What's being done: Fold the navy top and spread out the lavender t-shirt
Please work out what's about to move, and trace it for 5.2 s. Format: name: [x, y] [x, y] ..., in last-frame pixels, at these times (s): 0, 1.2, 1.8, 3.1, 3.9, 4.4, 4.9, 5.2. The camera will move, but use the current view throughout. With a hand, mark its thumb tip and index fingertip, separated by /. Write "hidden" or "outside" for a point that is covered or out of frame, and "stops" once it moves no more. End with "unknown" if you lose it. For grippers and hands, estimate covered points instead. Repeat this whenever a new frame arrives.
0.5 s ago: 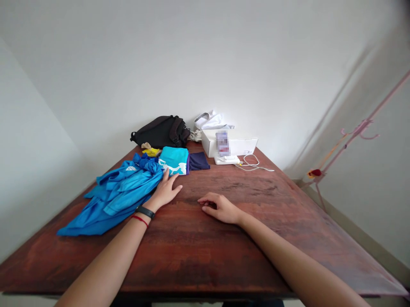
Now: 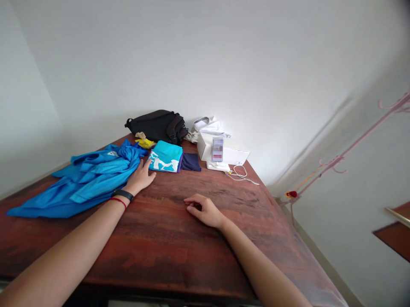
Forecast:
turquoise t-shirt with white print: [166, 157] [168, 159] [175, 179] [188, 189] [179, 201] [171, 229] stops
left hand: [155, 173]/[151, 159] [164, 166]/[166, 161] [192, 197]/[199, 190] [170, 179]/[165, 166] [172, 172]/[172, 170] [174, 175]/[174, 179] [173, 178]/[171, 177] [172, 183]/[170, 182]
right hand: [189, 209]/[184, 203] [188, 208]/[184, 203] [192, 198]/[193, 205] [205, 187]/[206, 194] [186, 221]/[187, 225] [184, 218]/[180, 221] [186, 205]/[186, 213] [187, 205]/[187, 212]

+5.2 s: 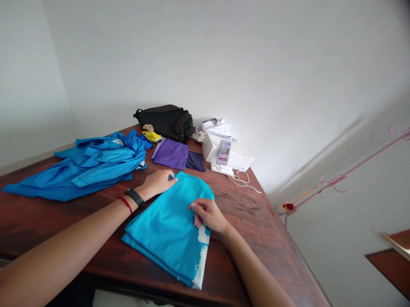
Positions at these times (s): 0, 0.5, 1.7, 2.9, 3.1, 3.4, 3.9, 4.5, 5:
left hand: [176, 180]/[173, 179] [180, 176]/[177, 179] [191, 204]/[201, 195] [189, 201]/[196, 194] [189, 203]/[196, 195] [189, 203]/[196, 195] [189, 203]/[193, 199] stops
right hand: [191, 204]/[189, 212] [192, 203]/[189, 204] [194, 199]/[197, 208] stops

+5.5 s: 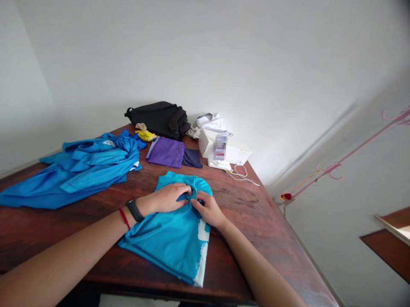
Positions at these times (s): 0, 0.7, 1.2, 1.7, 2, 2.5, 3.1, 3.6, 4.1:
turquoise t-shirt with white print: [174, 227] [174, 227] [174, 227] [174, 228] [174, 227] [174, 228] [174, 227] [179, 224] [182, 223]
left hand: [187, 202]/[191, 198] [187, 201]/[192, 187] [186, 202]/[196, 187] [186, 204]/[202, 194] [187, 206]/[203, 195] [187, 207]/[203, 195] [191, 199]/[193, 186] [189, 196]/[184, 200] [189, 195]/[182, 200]
right hand: [191, 199]/[197, 207] [191, 199]/[198, 207] [191, 199]/[197, 206] [191, 197]/[190, 200] [191, 198]/[193, 206] [190, 199]/[191, 206] [199, 190]/[200, 198] [220, 180]/[217, 187] [233, 177]/[232, 184]

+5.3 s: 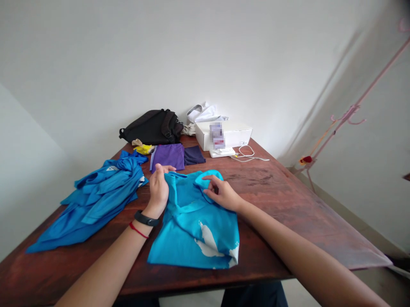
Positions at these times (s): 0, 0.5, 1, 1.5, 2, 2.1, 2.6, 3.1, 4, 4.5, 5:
left hand: [158, 164]/[168, 176] [172, 167]/[175, 182] [184, 172]/[182, 187] [206, 205]/[201, 190] [193, 192]/[199, 192] [192, 191]/[197, 190] [191, 191]/[196, 192] [203, 195]/[203, 186] [198, 193]/[203, 177] [196, 192]/[203, 176] [195, 189]/[201, 176]
right hand: [206, 192]/[202, 181] [214, 175]/[215, 169] [219, 171]/[221, 167] [210, 180]/[209, 179] [207, 184]/[207, 185] [207, 183]/[208, 185] [205, 190]/[204, 187] [201, 201]/[202, 195] [202, 207]/[194, 203] [200, 211]/[191, 200] [203, 206]/[193, 205]

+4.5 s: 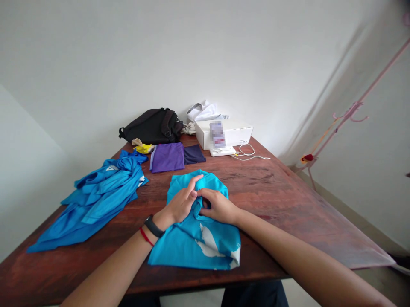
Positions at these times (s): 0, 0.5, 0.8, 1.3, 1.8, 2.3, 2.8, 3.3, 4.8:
turquoise t-shirt with white print: [197, 225] [197, 225] [197, 223] [201, 221] [200, 218] [192, 209] [191, 211] [193, 203] [186, 207]
left hand: [196, 192]/[203, 176] [194, 189]/[201, 175] [199, 190]/[200, 173] [196, 201]/[202, 171] [189, 199]/[198, 169] [183, 180]/[187, 180] [186, 185]/[192, 185] [212, 216]/[209, 192] [140, 153]/[153, 162]
right hand: [201, 210]/[191, 199] [204, 206]/[193, 205] [209, 190]/[205, 186] [220, 174]/[222, 172] unknown

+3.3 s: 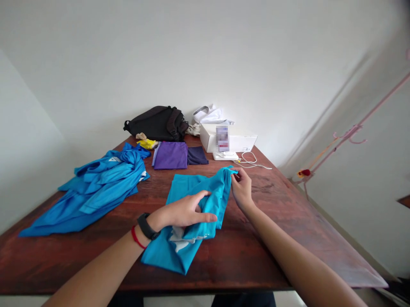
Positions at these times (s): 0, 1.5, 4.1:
turquoise t-shirt with white print: [195, 203] [183, 209] [179, 223]
left hand: [215, 218]/[212, 194] [149, 147]/[160, 157] [133, 292]/[102, 260]
right hand: [228, 173]/[229, 172] [235, 167]/[236, 174] [241, 166]/[235, 163]

